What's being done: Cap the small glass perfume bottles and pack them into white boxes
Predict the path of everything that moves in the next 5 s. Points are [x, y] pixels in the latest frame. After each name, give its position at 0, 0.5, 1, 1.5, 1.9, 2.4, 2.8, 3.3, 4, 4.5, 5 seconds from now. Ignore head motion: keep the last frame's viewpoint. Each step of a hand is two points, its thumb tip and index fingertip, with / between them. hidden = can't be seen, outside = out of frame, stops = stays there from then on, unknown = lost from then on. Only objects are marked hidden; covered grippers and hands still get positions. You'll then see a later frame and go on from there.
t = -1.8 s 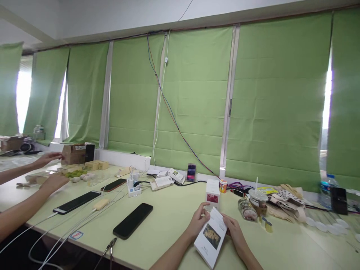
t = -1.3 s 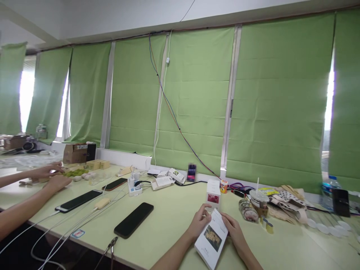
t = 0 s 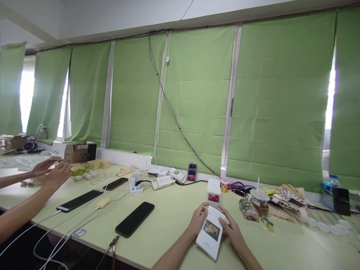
white perfume box with picture: [211, 232] [209, 232] [210, 224] [215, 213] [215, 215] [216, 214] [215, 213] [215, 213] [219, 215] [218, 219] [221, 212]
left hand: [208, 210]/[210, 207] [208, 208]/[207, 210] [204, 203]/[209, 214] [211, 214]/[208, 200] [207, 217]/[213, 203] [209, 218]/[211, 201] [209, 218]/[211, 201] [210, 217]/[211, 201] [210, 223]/[212, 200] [210, 222]/[214, 204] [191, 204]/[188, 197]
right hand: [221, 216]/[219, 207] [218, 220]/[218, 212] [219, 226]/[214, 214] [220, 219]/[219, 215] [222, 218]/[224, 207] [226, 216]/[226, 204] [225, 218]/[224, 205] [223, 219]/[224, 204] [225, 216]/[225, 205] [227, 214]/[224, 206] [236, 213]/[237, 204]

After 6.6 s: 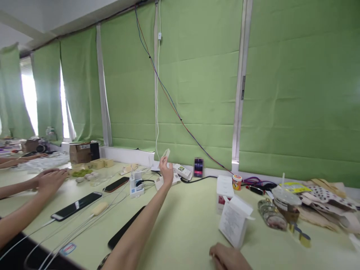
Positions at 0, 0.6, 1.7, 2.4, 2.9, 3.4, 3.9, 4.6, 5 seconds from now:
white perfume box with picture: [235, 222] [235, 222] [235, 222] [235, 222] [235, 222] [235, 222] [235, 222] [238, 224] [243, 231]
white cardboard insert: [166, 156] [201, 214] [207, 215] [208, 226] [208, 228] [206, 229] [212, 233] [252, 267] [290, 255]
left hand: [170, 164]/[168, 157] [211, 251]/[220, 233] [201, 217]/[200, 202] [207, 232]/[204, 204] [208, 231]/[212, 221] [205, 225]/[204, 206] [206, 227]/[210, 210] [231, 218]/[225, 207] [249, 245]/[232, 203]
right hand: [213, 259]/[209, 261] [222, 218]/[212, 210] [215, 228]/[215, 212] [208, 238]/[211, 215] [213, 230]/[220, 208] [213, 232]/[218, 209] [217, 233]/[215, 224] outside/[257, 266] outside

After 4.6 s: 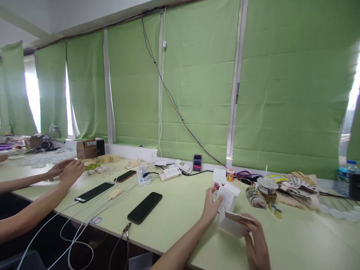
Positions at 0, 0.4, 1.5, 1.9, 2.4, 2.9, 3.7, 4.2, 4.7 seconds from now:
white perfume box with picture: [227, 200] [231, 204] [224, 229] [223, 227] [223, 225] [225, 226] [225, 226] [222, 222] [215, 221]
white cardboard insert: [234, 224] [261, 216] [241, 205] [239, 205] [234, 207] [229, 213] [225, 220] [222, 213] [213, 213]
left hand: [222, 196]/[218, 189] [234, 214]/[223, 187] [212, 242]/[229, 219] [210, 232]/[227, 220] [215, 224]/[225, 216] [216, 221]/[230, 210] [220, 224]/[220, 210] [216, 214]/[215, 206] [206, 201]/[208, 206]
right hand: [244, 231]/[238, 223] [277, 229]/[276, 225] [246, 207]/[240, 210] [244, 206]/[237, 210] [244, 205]/[243, 213] [237, 210]/[235, 218] [230, 223]/[223, 211] [227, 220]/[223, 212] unknown

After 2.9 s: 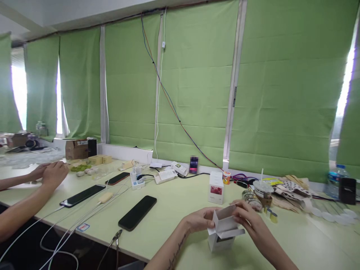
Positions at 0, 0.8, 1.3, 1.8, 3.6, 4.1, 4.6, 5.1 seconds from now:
white perfume box with picture: [223, 233] [222, 232] [219, 228] [212, 227] [206, 210] stops
white cardboard insert: [227, 218] [222, 226] [219, 219] [210, 218] hidden hidden hidden hidden
left hand: [214, 227]/[227, 215] [217, 231]/[217, 216] [213, 220]/[211, 212] [203, 206]/[205, 211] [195, 210]/[191, 198] [198, 215]/[193, 201] [200, 219]/[195, 203] [214, 245]/[220, 232]
right hand: [235, 215]/[233, 224] [227, 229]/[220, 216] [225, 226]/[220, 217] unknown

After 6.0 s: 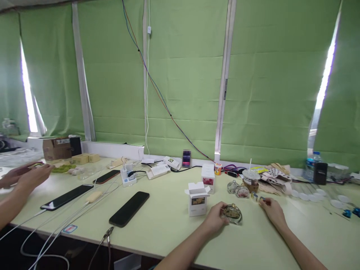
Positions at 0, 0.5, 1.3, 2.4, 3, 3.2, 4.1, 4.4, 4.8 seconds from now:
gold spray pump: [260, 199] [255, 198] [254, 197] [238, 210] [238, 210] [237, 211] [240, 212] [238, 209] [237, 214]
left hand: [231, 224]/[230, 211] [233, 221]/[232, 213] [232, 220]/[229, 209] [230, 215]/[233, 206] [231, 217]/[233, 207] [230, 216]/[232, 208] [228, 215]/[230, 207] [228, 214]/[229, 207] [225, 217]/[232, 211]
right hand: [259, 200]/[263, 202] [259, 201]/[255, 197] [254, 206]/[249, 202] [241, 209]/[239, 207] [241, 211]/[239, 209] [239, 211]/[239, 210] [244, 203]/[239, 215] [240, 210]/[238, 208] [237, 211]/[242, 223]

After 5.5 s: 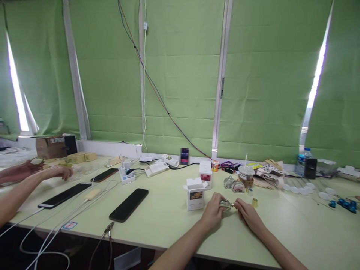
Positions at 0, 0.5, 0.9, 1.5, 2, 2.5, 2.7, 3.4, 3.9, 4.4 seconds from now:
gold spray pump: [233, 205] [234, 203] [227, 195] [229, 197] [225, 196] [224, 195] [224, 195] hidden hidden hidden
gold bottle cap: [255, 202] [255, 202] [252, 199] [232, 196] [231, 194] [235, 194] [235, 194] [225, 192] [224, 193] [224, 195]
left hand: [222, 209]/[226, 203] [223, 209]/[225, 202] [220, 203]/[219, 197] [224, 204]/[220, 199] [224, 207]/[220, 200] [177, 190]/[177, 185] [171, 185]/[171, 181] [229, 191]/[221, 189] [219, 210]/[217, 193] [218, 210]/[218, 194]
right hand: [235, 202]/[238, 211] [234, 203]/[235, 209] [249, 197]/[247, 192] [236, 202]/[229, 197] [233, 192]/[227, 192] [239, 191]/[232, 191] [239, 190]/[232, 191] [229, 193]/[223, 189] [225, 189]/[221, 188] [228, 208]/[221, 191]

